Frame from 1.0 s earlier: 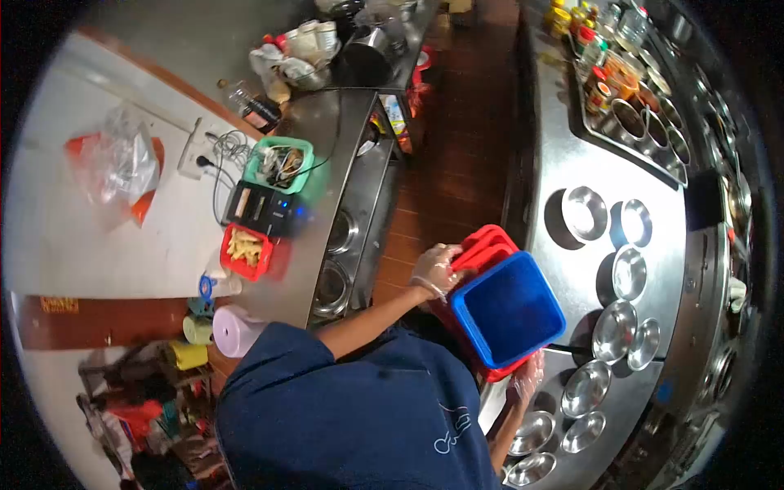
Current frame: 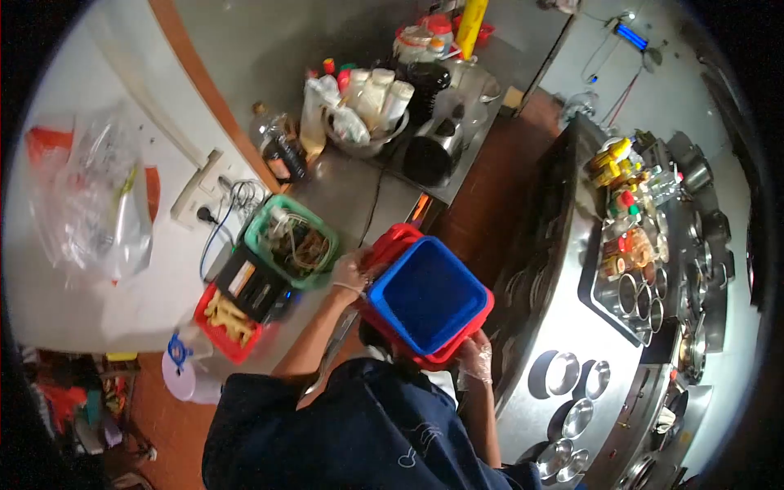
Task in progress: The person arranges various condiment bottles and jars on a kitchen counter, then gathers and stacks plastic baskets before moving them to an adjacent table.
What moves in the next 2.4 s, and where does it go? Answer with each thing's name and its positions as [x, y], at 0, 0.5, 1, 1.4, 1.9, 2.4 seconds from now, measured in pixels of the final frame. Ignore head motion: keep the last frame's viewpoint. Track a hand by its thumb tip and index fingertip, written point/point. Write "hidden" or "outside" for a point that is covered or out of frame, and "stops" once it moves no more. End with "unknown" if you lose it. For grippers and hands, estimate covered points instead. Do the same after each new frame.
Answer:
stack of red and blue plastic baskets: [426, 298] [397, 218] [373, 197] [363, 193] stops
left hand: [381, 266]/[372, 252] [353, 198]/[349, 193] [332, 175]/[326, 173] [303, 166]/[296, 166] [382, 268]/[378, 268] [449, 396]/[442, 388]
right hand: [463, 335]/[462, 324] [446, 245]/[441, 243] [421, 234]/[411, 229] [408, 224]/[398, 219] [418, 276]/[414, 277] [473, 362]/[467, 370]

